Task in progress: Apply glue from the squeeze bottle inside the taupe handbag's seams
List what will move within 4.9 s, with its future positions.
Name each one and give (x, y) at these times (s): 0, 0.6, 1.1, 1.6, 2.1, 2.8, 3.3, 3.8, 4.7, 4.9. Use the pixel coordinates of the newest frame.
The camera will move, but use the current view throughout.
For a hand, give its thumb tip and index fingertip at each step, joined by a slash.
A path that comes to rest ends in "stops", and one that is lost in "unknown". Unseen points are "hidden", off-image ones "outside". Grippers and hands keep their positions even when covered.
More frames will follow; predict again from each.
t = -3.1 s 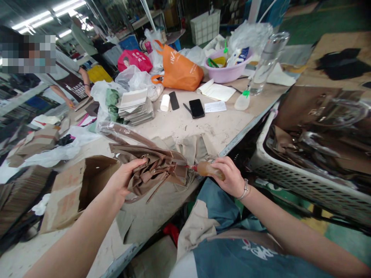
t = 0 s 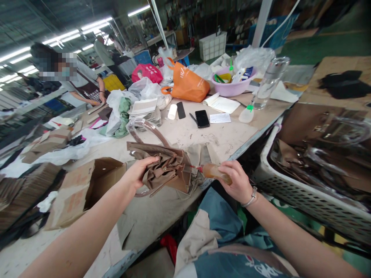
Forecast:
amber glue squeeze bottle with red nozzle: (214, 172) (214, 172) (215, 169) (223, 161) (217, 171) (217, 171) (216, 166) (221, 158) (223, 154) (225, 153)
right hand: (219, 176)/(218, 170) (217, 175)/(218, 168) (217, 170)/(220, 164) (225, 163)/(231, 156) (220, 172)/(223, 165) (218, 174)/(220, 166) (219, 168)/(222, 160) (223, 161)/(228, 153) (224, 156)/(230, 148) (225, 156)/(231, 148)

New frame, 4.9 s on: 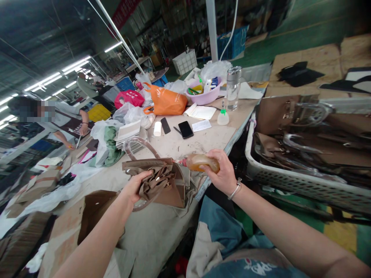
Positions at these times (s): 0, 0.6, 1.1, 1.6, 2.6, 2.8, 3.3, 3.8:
taupe handbag: (158, 181) (157, 180) (157, 180) (158, 180) (157, 181) (157, 181) (156, 183) (118, 184)
amber glue squeeze bottle with red nozzle: (202, 163) (204, 163) (204, 165) (205, 167) (205, 174) (204, 172) (204, 186) (224, 172)
left hand: (154, 174)/(157, 173) (154, 175)/(158, 172) (154, 174)/(158, 172) (155, 174)/(158, 171) (154, 174)/(157, 172) (154, 175)/(158, 173) (153, 176)/(156, 175) (123, 193)/(114, 191)
right hand: (203, 165)/(206, 157) (205, 164)/(210, 156) (205, 165)/(210, 157) (206, 167)/(210, 160) (206, 175)/(209, 168) (205, 172)/(208, 166) (205, 182)/(207, 176) (228, 171)/(220, 172)

